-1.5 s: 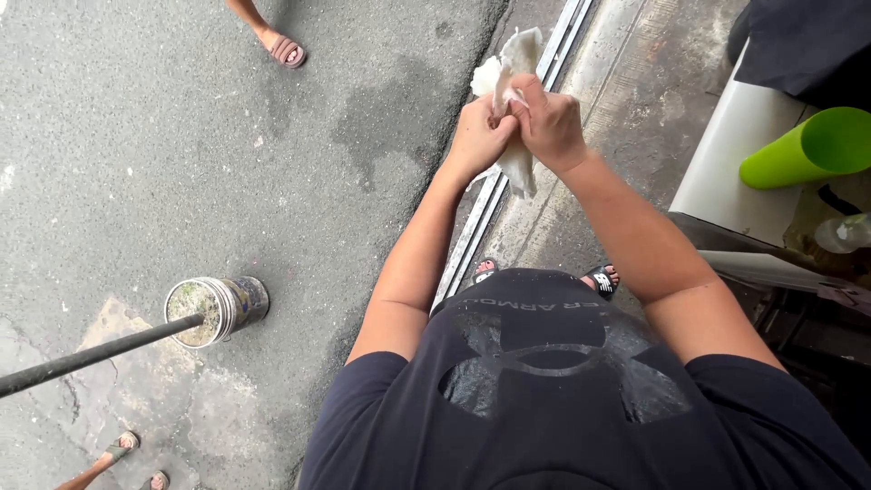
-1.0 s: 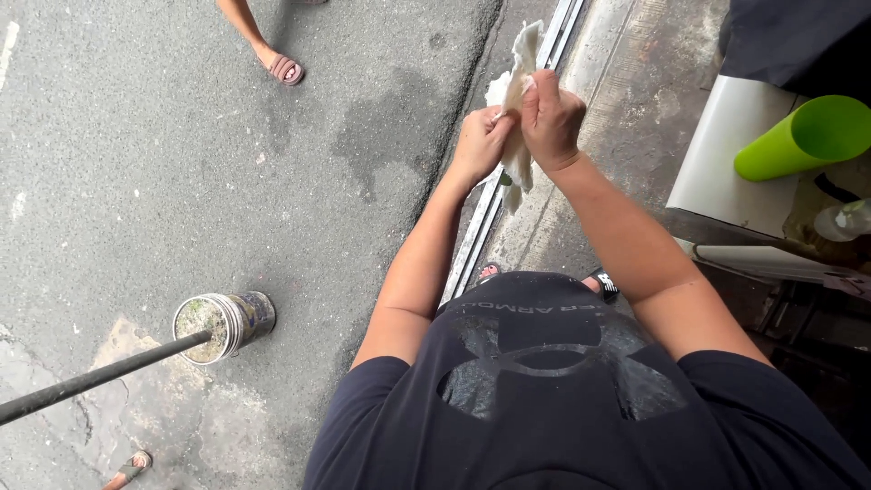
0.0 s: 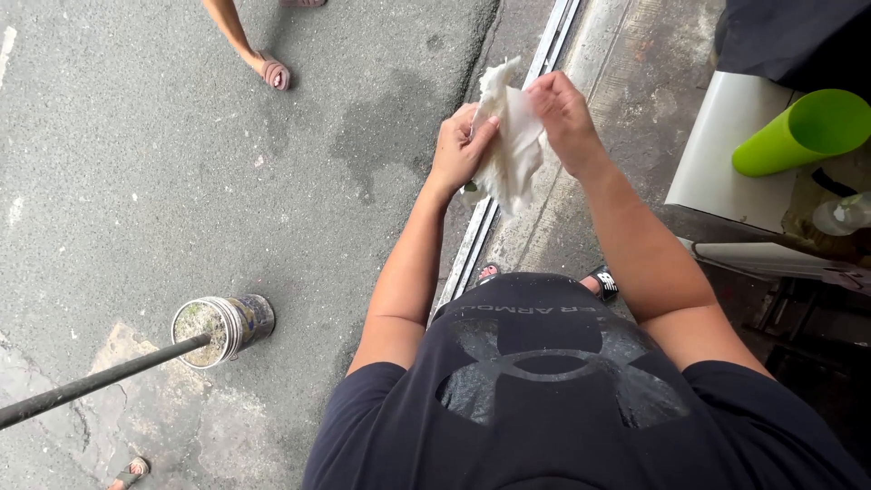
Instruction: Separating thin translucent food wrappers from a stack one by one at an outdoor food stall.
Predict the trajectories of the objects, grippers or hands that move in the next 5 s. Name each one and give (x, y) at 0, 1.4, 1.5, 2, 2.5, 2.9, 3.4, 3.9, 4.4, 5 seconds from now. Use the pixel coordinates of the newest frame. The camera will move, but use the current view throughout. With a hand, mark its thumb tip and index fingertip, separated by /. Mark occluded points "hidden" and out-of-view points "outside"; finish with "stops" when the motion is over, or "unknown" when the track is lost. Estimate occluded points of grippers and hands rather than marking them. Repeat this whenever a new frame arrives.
stack of thin white food wrappers: (501, 136) (502, 110) (522, 107) (511, 114) (525, 108) (515, 122) (497, 120) (498, 115) (490, 98) (501, 85)
single translucent food wrapper: (525, 129) (529, 121) (540, 123) (540, 138) (548, 137) (552, 142) (546, 152) (563, 146) (546, 120) (550, 138)
left hand: (496, 117)/(491, 134) (495, 113)/(496, 115) (515, 136)/(510, 108) (485, 126)/(491, 129) (509, 149)/(515, 148) (493, 141)/(498, 141) (463, 128)/(472, 130) (463, 125)/(464, 117) (476, 100)/(489, 96) (490, 112)/(510, 96)
right hand: (529, 94)/(531, 102) (485, 155)/(484, 139) (494, 144)/(495, 126) (515, 146)/(517, 120) (539, 124)/(537, 129) (555, 116)/(545, 139) (570, 117)/(563, 137) (587, 109)/(572, 110) (592, 141)/(531, 116) (530, 152)/(526, 139)

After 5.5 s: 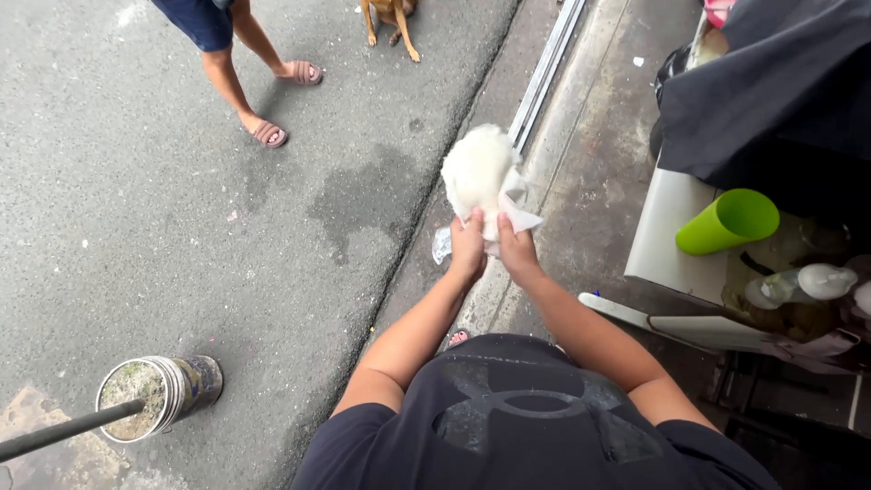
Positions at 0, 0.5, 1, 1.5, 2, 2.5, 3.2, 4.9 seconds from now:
stack of thin white food wrappers: (478, 170) (461, 186) (458, 176) (453, 182) (449, 186) (449, 197) (419, 216) (455, 180)
single translucent food wrapper: (517, 207) (522, 209) (532, 196) (541, 203) (552, 211) (560, 221) (528, 219) (650, 205)
left hand: (477, 209)/(474, 206) (459, 200)/(456, 198) (446, 187)/(445, 182) (423, 192)/(421, 186) (416, 197)/(414, 185) (414, 202)/(413, 184) (374, 223)/(372, 207) (426, 138)/(422, 123)
right hand: (502, 220)/(503, 213) (531, 202)/(515, 189) (560, 184)/(532, 175) (577, 192)/(546, 182) (596, 206)/(569, 196) (615, 213)/(583, 210) (581, 209)/(551, 206) (722, 201)/(690, 199)

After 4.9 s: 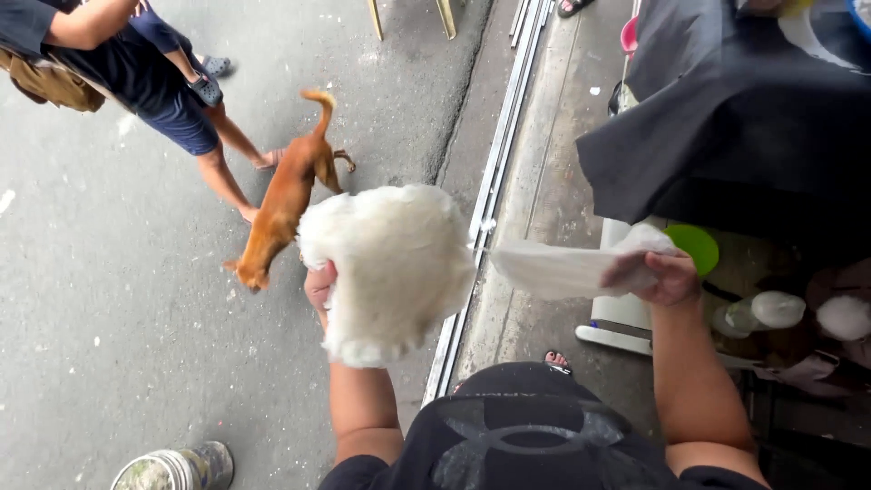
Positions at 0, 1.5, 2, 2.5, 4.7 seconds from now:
stack of thin white food wrappers: (389, 269) (427, 249) (479, 219) (488, 216) (404, 279)
single translucent food wrapper: (582, 267) hidden hidden outside hidden
left hand: (351, 239)/(352, 220) (408, 243)/(391, 241) (460, 211)/(450, 212) (474, 209)/(459, 208) (395, 266)/(400, 265)

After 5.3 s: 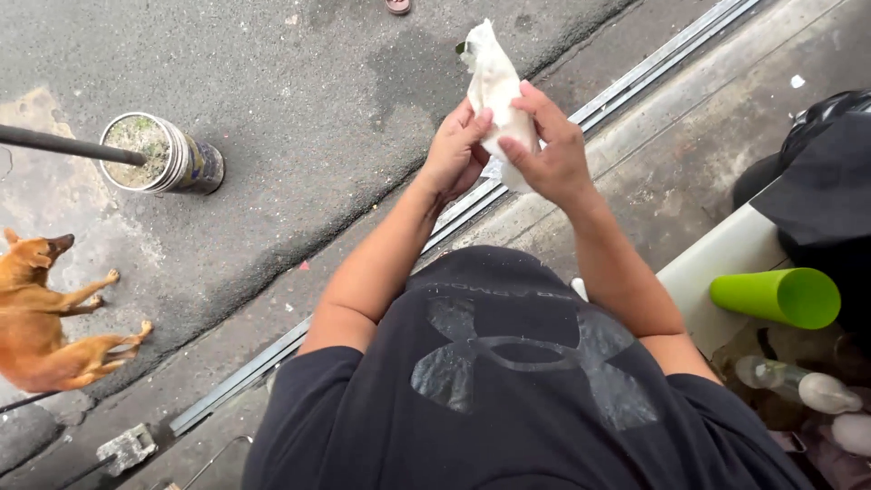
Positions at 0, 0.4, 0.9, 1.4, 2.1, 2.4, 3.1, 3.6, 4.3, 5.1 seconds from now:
stack of thin white food wrappers: (498, 102) (495, 118) (603, 127) (628, 168) (578, 214) (573, 207) (621, 176) (610, 184) (605, 180) (599, 177)
left hand: (493, 112)/(498, 85) (497, 116)/(482, 65) (583, 139)/(613, 122) (635, 169)/(633, 173) (569, 212)/(569, 218) (557, 207)/(556, 215) (607, 156)/(586, 178) (627, 171)/(588, 163) (588, 161)/(581, 170) (603, 185)/(594, 175)
right hand: (498, 140)/(512, 104) (500, 139)/(515, 140) (615, 152)/(619, 155) (640, 192)/(637, 198) (598, 211)/(594, 231) (602, 205)/(596, 226) (660, 171)/(645, 184) (633, 194)/(629, 202) (664, 164)/(665, 180) (610, 194)/(610, 201)

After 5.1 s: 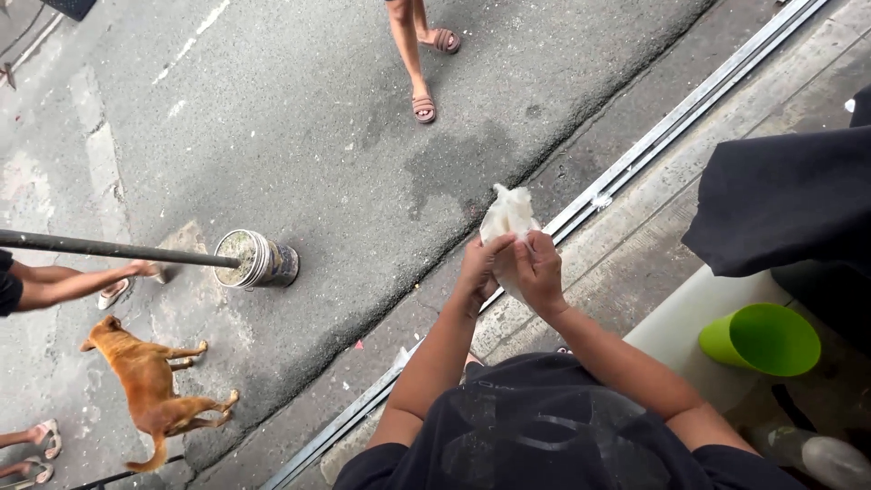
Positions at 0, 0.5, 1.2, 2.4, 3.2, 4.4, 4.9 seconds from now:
stack of thin white food wrappers: (509, 229) (519, 221) (493, 241) (520, 249) (522, 262) (516, 249) (522, 232)
left hand: (516, 235)/(511, 228) (518, 227)/(520, 229) (461, 215)/(464, 217) (508, 224)/(507, 235) (513, 241)/(514, 241) (497, 229)/(498, 235) (521, 247)/(521, 247)
right hand: (518, 241)/(523, 248) (525, 235)/(525, 237) (534, 225)/(535, 233) (549, 218)/(556, 232) (530, 233)/(537, 229) (528, 227)/(533, 218) (518, 256)/(523, 255)

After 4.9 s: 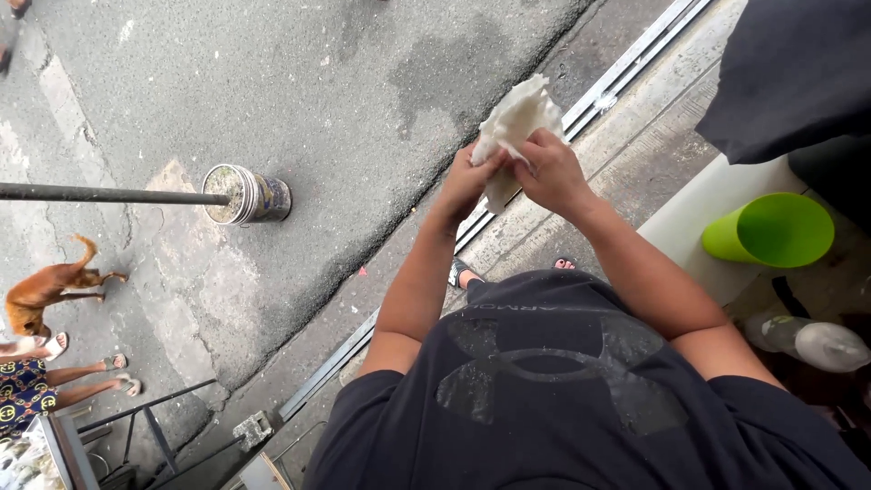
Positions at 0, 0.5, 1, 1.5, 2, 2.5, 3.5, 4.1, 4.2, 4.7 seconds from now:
stack of thin white food wrappers: (517, 133) (484, 151) (476, 169) (464, 175) (457, 171) (449, 167) (403, 186) (499, 157) (495, 136) (491, 153)
single translucent food wrapper: hidden (536, 152) (528, 159) (521, 165) (544, 156) (563, 149) (615, 126) (512, 131) (501, 125) (500, 151)
left hand: (516, 150)/(516, 151) (466, 135)/(472, 143) (458, 154)/(465, 159) (434, 160)/(438, 164) (417, 159)/(420, 162) (402, 157)/(409, 159) (369, 193)/(374, 187) (490, 169)/(507, 148) (501, 162)/(517, 152) (483, 159)/(500, 174)
right hand: (513, 161)/(519, 160) (554, 125)/(542, 134) (546, 145)/(554, 122) (529, 129)/(543, 142) (566, 119)/(580, 131) (599, 105)/(607, 114) (661, 82)/(663, 91) (527, 138)/(521, 128) (501, 159)/(498, 136) (505, 163)/(501, 140)

